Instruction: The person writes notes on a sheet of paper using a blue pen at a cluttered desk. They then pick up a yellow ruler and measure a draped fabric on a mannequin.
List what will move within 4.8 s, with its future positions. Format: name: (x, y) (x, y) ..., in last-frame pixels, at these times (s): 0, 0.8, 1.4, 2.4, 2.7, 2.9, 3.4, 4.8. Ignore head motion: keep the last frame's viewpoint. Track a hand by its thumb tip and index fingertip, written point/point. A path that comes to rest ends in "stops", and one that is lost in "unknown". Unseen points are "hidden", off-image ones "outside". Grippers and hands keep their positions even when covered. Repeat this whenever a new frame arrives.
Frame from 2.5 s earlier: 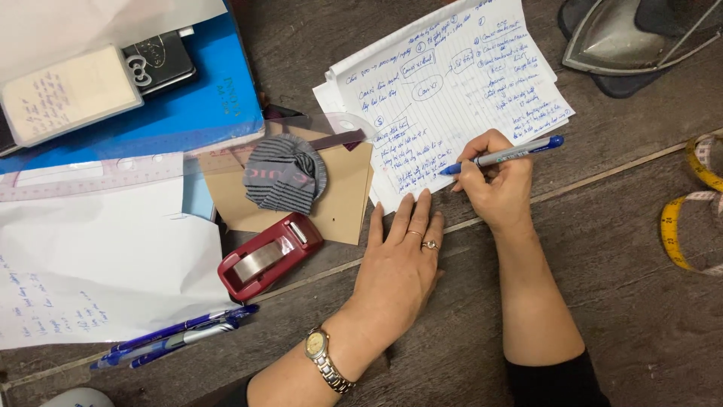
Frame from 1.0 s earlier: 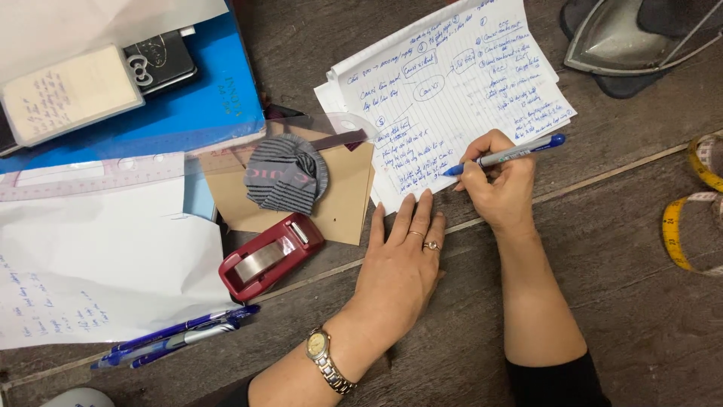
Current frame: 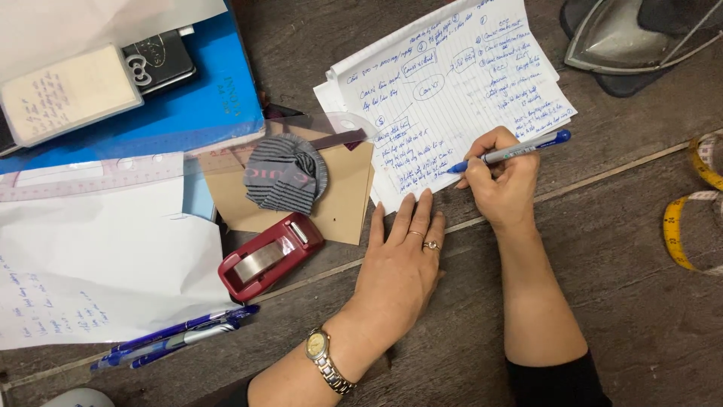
right hand: (475, 157)/(471, 160) (473, 156)/(471, 159) (484, 147)/(484, 144) (477, 159)/(474, 158) (476, 160)/(473, 159) (475, 158)/(474, 158) (478, 159)/(474, 160) (476, 142)/(481, 133)

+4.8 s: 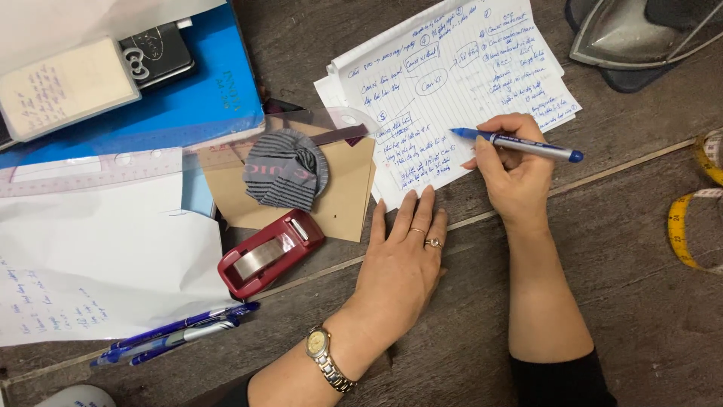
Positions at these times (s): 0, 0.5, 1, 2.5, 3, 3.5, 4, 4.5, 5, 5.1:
right hand: (479, 138)/(485, 129) (478, 141)/(481, 137) (484, 148)/(484, 147) (487, 153)/(484, 152) (487, 143)/(485, 140) (484, 147)/(481, 147) stops

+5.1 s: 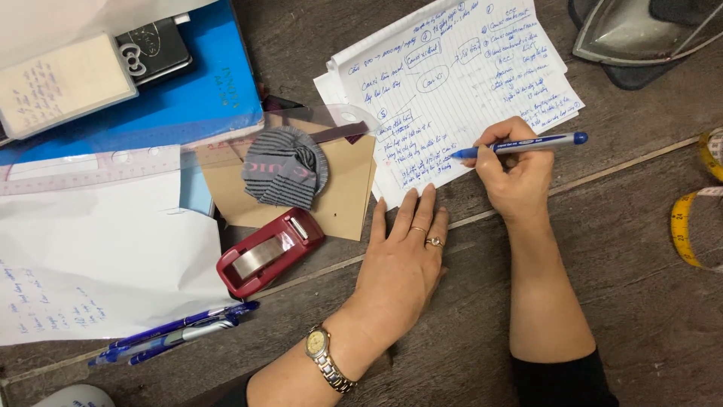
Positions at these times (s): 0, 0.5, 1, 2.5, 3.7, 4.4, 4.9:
right hand: (482, 146)/(481, 145) (488, 137)/(490, 133) (489, 141)/(491, 139) (488, 148)/(483, 149) stops

